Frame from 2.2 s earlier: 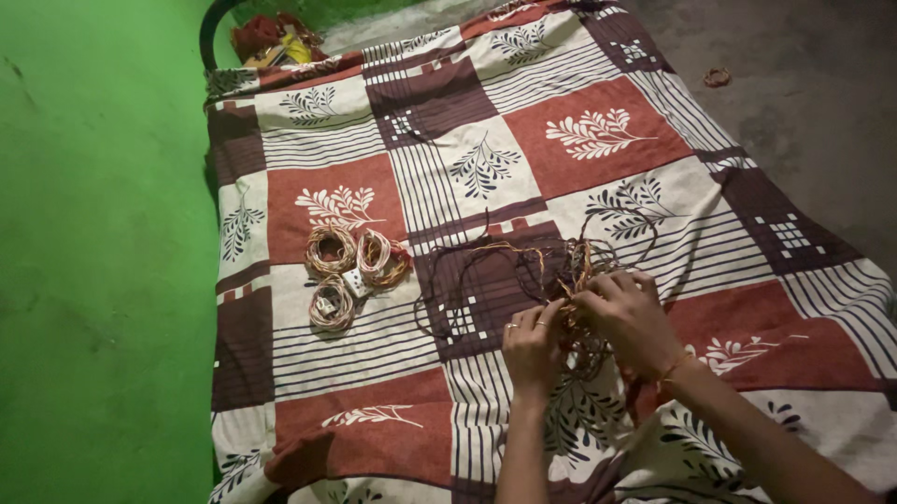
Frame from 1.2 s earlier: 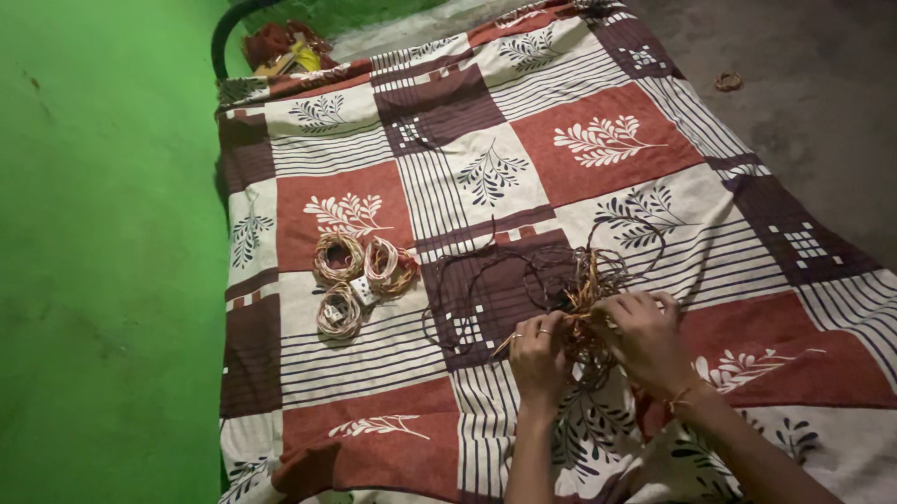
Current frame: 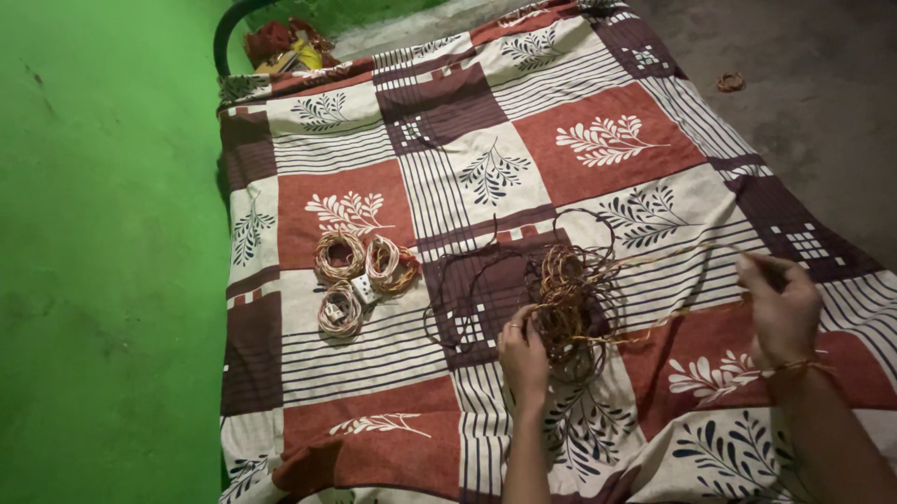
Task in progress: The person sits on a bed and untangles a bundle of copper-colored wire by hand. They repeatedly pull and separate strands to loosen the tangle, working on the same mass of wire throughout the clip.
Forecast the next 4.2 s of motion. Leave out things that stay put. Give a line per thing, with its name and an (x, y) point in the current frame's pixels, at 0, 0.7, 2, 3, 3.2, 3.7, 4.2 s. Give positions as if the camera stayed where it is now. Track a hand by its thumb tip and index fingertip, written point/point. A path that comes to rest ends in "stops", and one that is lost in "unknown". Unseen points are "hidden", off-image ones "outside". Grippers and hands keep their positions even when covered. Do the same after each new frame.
left hand: (530, 318)/(532, 308) (540, 320)/(528, 323) (568, 338)/(551, 336) (560, 340)/(549, 324) (559, 337)/(547, 323) (562, 335)/(545, 323) (555, 333)/(545, 330)
right hand: (740, 266)/(750, 262) (664, 337)/(669, 326) (606, 345)/(597, 341) (578, 339)/(582, 326) (585, 339)/(587, 315) (579, 336)/(579, 319) (577, 341)/(579, 328)

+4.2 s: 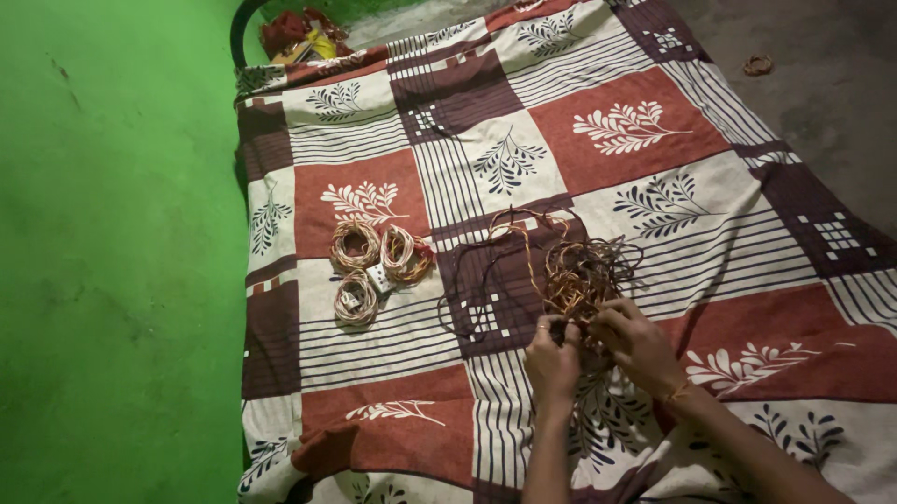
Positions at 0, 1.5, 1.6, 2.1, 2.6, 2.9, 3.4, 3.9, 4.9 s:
left hand: (572, 325)/(562, 322) (606, 323)/(582, 321) (593, 322)/(575, 312) (570, 319)/(559, 299) (565, 316)/(562, 299) (568, 317)/(567, 300) (540, 314)/(541, 300) (568, 319)/(566, 305) (551, 312)/(548, 300)
right hand: (595, 334)/(597, 321) (609, 321)/(604, 304) (599, 322)/(598, 306) (609, 335)/(601, 315) (598, 336)/(602, 319) (594, 324)/(598, 312) (650, 336)/(633, 328) (594, 319)/(599, 304) (678, 306)/(677, 276)

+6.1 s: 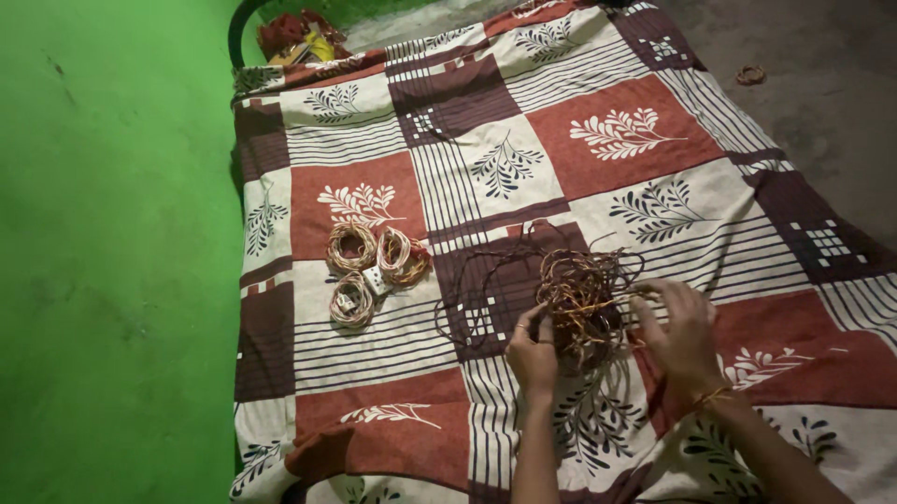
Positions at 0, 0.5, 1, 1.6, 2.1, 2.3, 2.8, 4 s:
tangled copper-colored wire bundle: (583, 301) (579, 305) (575, 302) (579, 297) (566, 293) (581, 300) (587, 298) (586, 293)
left hand: (545, 314)/(541, 303) (544, 315)/(541, 305) (539, 315)/(532, 301) (622, 370)/(575, 332) (558, 346)/(549, 321) (562, 328)/(558, 319) (577, 341)/(575, 336) (559, 322)/(547, 307)
right hand: (636, 303)/(639, 288) (595, 316)/(597, 306) (675, 301)/(682, 284) (629, 294)/(619, 276) (618, 311)/(597, 298) (634, 337)/(621, 329) (585, 352)/(578, 318) (579, 335)/(581, 322)

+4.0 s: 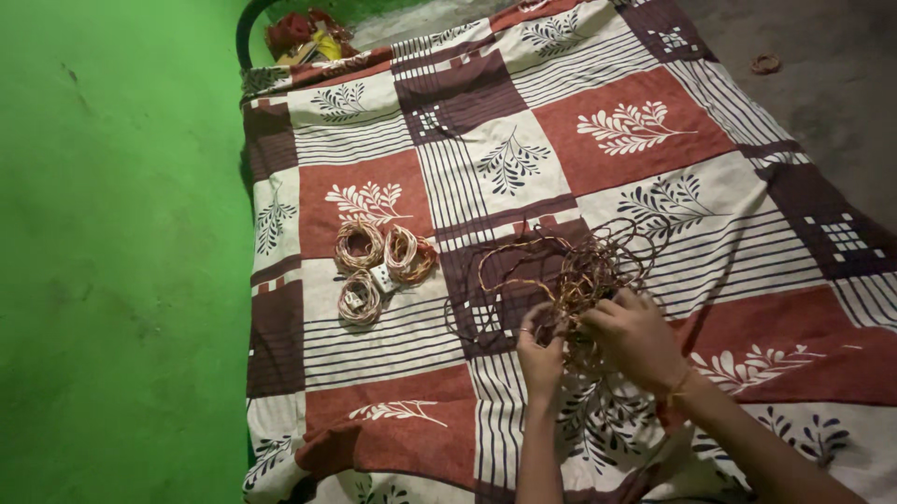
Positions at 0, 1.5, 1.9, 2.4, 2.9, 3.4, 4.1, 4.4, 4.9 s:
tangled copper-colored wire bundle: (590, 291) (586, 298) (585, 300) (586, 298) (580, 302) (582, 305) (596, 301) (609, 296) (612, 306)
left hand: (563, 321)/(551, 306) (549, 328)/(541, 311) (553, 332)/(550, 320) (551, 330)/(551, 317) (538, 325)/(545, 319) (544, 326)/(534, 315) (549, 325)/(543, 311) (558, 330)/(564, 317) (581, 326)/(581, 317)
right hand: (583, 334)/(585, 321) (682, 284)/(677, 283) (620, 338)/(610, 310) (610, 335)/(605, 321) (703, 286)/(696, 282) (826, 262)/(817, 267) (690, 348)/(729, 370) (631, 370)/(635, 348) (647, 345)/(647, 330)

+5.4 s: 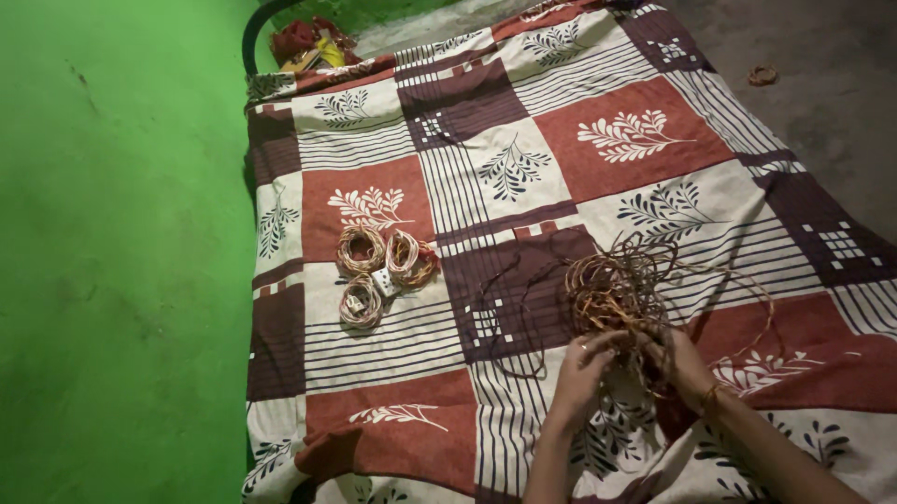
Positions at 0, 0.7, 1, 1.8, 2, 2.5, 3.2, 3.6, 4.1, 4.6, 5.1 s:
left hand: (610, 352)/(615, 337) (591, 339)/(585, 336) (592, 331)/(585, 336) (591, 331)/(577, 310) (586, 331)/(576, 307) (587, 334)/(580, 318) (589, 332)/(579, 319) (591, 336)/(584, 321) (595, 335)/(586, 319) (592, 333)/(585, 319) (594, 327)/(582, 318)
right hand: (640, 338)/(631, 331) (630, 344)/(619, 344) (645, 335)/(626, 348) (621, 344)/(604, 320) (651, 325)/(636, 318) (640, 331)/(632, 322) (701, 307)/(681, 310) (665, 329)/(661, 301) (642, 330)/(631, 326) (711, 306)/(688, 320) (676, 306)/(649, 294)

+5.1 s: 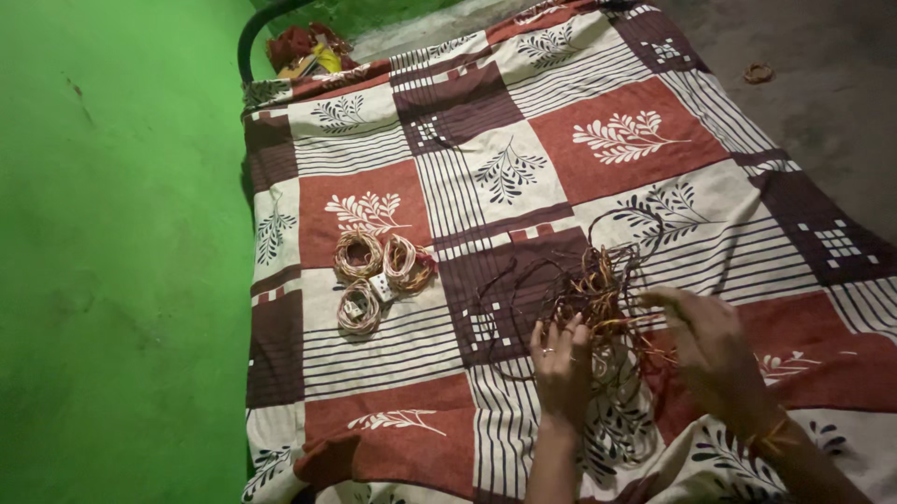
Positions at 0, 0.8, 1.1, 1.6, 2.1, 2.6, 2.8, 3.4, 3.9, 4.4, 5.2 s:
tangled copper-colored wire bundle: (597, 301) (595, 303) (598, 301) (596, 303) (595, 301) (571, 289) (574, 290) (576, 286) (583, 287) (599, 304) (598, 308)
left hand: (592, 333)/(580, 324) (601, 341)/(588, 322) (599, 339)/(587, 320) (586, 334)/(580, 325) (598, 345)/(592, 326) (575, 330)/(540, 306) (569, 335)/(537, 310) (561, 310)/(541, 286) (570, 283)/(560, 287) (586, 318)/(567, 306) (593, 311)/(580, 299)
right hand: (673, 311)/(646, 299) (655, 358)/(644, 344) (721, 337)/(707, 340) (737, 313)/(740, 300) (614, 375)/(619, 363) (752, 302)/(747, 295) (754, 291)/(758, 278) (639, 324)/(636, 318) (626, 319)/(622, 303) (623, 323)/(623, 306) (616, 332)/(613, 318)

